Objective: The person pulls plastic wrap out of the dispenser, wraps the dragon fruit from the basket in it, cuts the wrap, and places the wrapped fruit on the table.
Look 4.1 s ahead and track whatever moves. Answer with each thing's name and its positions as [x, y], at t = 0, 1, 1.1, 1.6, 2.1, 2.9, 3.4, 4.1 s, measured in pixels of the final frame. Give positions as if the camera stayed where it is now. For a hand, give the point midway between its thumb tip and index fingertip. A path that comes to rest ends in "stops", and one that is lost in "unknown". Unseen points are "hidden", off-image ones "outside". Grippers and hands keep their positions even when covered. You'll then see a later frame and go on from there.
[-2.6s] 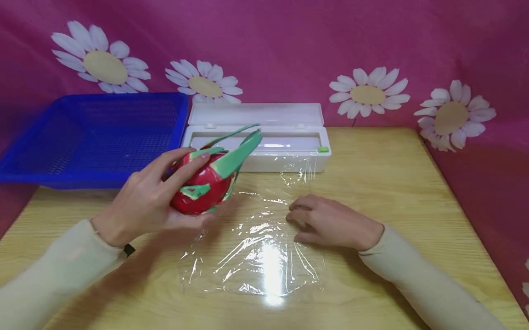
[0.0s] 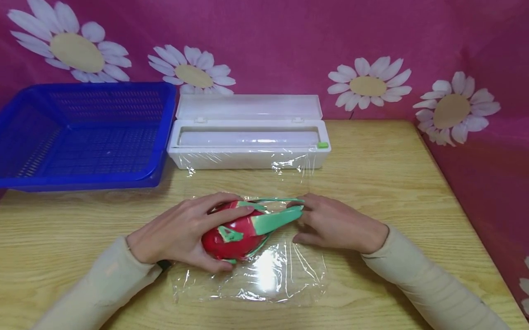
left hand: [245, 237] [243, 236] [244, 236] [243, 237] [242, 240] [243, 233] [243, 234] [229, 228]
right hand: [304, 235] [301, 232] [301, 232] [304, 232] [297, 226] [294, 223] stops

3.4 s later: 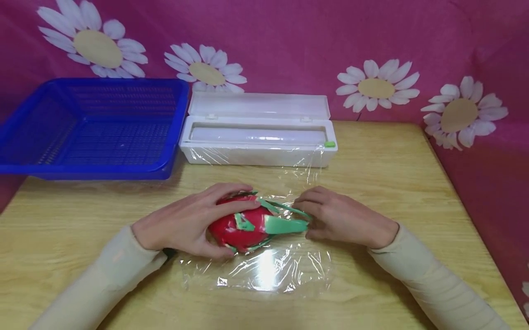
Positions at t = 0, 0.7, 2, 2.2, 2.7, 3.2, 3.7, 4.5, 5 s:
clear plastic wrap sheet: [256, 233] [256, 233] [256, 233] [256, 233] [256, 233] [254, 230] [255, 229] [254, 225] [254, 222]
left hand: [251, 227] [238, 220] [210, 281] [209, 286] [206, 289] [204, 280] [200, 275] [205, 264] [204, 256]
right hand: [301, 219] [302, 217] [292, 263] [291, 271] [295, 292] [296, 282] [299, 281] [299, 268] [299, 264]

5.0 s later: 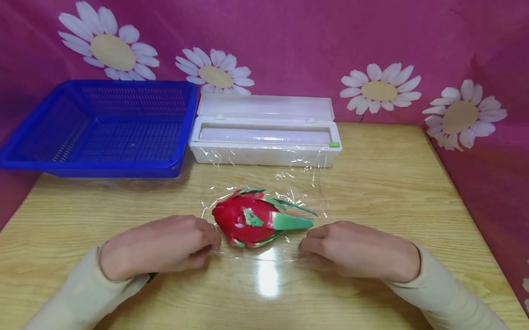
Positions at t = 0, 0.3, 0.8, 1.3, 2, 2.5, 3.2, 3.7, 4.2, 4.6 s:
red dragon fruit with green leaves: [249, 218] [249, 218] [249, 218] [249, 218] [249, 218] [249, 218] [252, 216] [254, 210] stops
clear plastic wrap sheet: [263, 218] [263, 217] [263, 217] [263, 213] [262, 211] [263, 210] [260, 208] [260, 204] stops
left hand: [215, 251] [212, 247] [214, 244] [221, 236] [224, 229] [226, 223] [227, 215] [231, 206] [231, 202] [233, 199]
right hand: [305, 259] [305, 260] [307, 264] [314, 251] [314, 231] [310, 218] [292, 211] [290, 204] [291, 201] [291, 207]

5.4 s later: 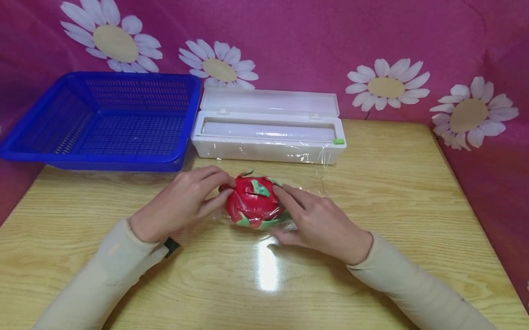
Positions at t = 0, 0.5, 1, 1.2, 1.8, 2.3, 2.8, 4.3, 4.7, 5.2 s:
red dragon fruit with green leaves: [256, 201] [257, 193] [255, 189] [255, 187] [256, 185] [256, 183] [256, 184] [257, 189] [258, 192] [259, 196]
clear plastic wrap sheet: [262, 195] [263, 188] [262, 186] [261, 183] [261, 181] [261, 179] [261, 180] [261, 184] [262, 186] [263, 189]
left hand: [239, 189] [239, 179] [242, 187] [243, 191] [242, 183] [241, 187] [238, 170] [235, 176] [235, 180] [235, 185]
right hand: [275, 209] [276, 201] [276, 193] [275, 193] [277, 191] [279, 186] [285, 184] [292, 187] [292, 190] [294, 193]

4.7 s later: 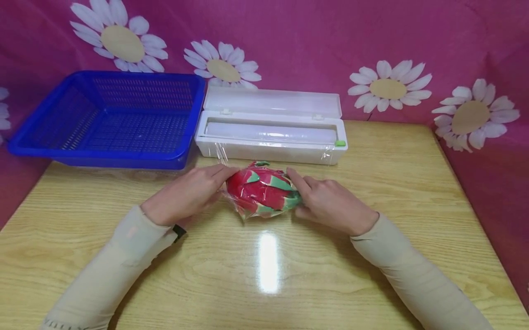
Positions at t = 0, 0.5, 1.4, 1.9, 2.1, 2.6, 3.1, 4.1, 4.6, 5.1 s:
red dragon fruit with green leaves: [260, 191] [261, 194] [261, 201] [260, 205] [261, 207] [261, 211] [261, 215] [261, 220] [261, 224] [261, 227]
clear plastic wrap sheet: [264, 185] [265, 188] [266, 193] [266, 196] [267, 197] [267, 200] [268, 202] [268, 205] stops
left hand: [237, 178] [238, 183] [236, 191] [235, 195] [235, 196] [238, 203] [239, 207] [241, 214] [240, 218] [241, 221]
right hand: [294, 190] [296, 192] [295, 197] [295, 201] [296, 202] [294, 205] [295, 208] [296, 214] [296, 218] [297, 220]

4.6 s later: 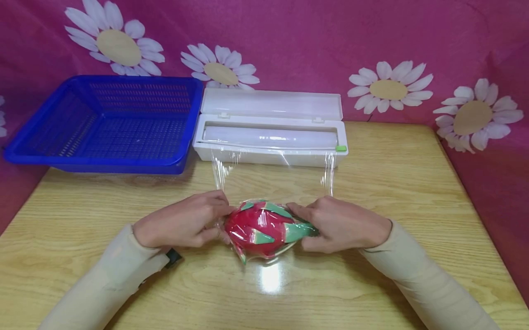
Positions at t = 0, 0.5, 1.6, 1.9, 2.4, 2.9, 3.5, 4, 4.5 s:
red dragon fruit with green leaves: [260, 229] [260, 231] [261, 221] [260, 215] [260, 214] [261, 209] [267, 202] [267, 200] [267, 195]
clear plastic wrap sheet: [268, 212] [268, 213] [267, 207] [267, 203] [268, 203] [268, 200] [271, 195] stops
left hand: [240, 223] [240, 226] [240, 211] [236, 210] [237, 209] [238, 195] [260, 206] [267, 203] [263, 199]
right hand: [297, 222] [297, 224] [298, 214] [296, 216] [294, 213] [297, 212] [299, 208] [297, 202] [292, 196]

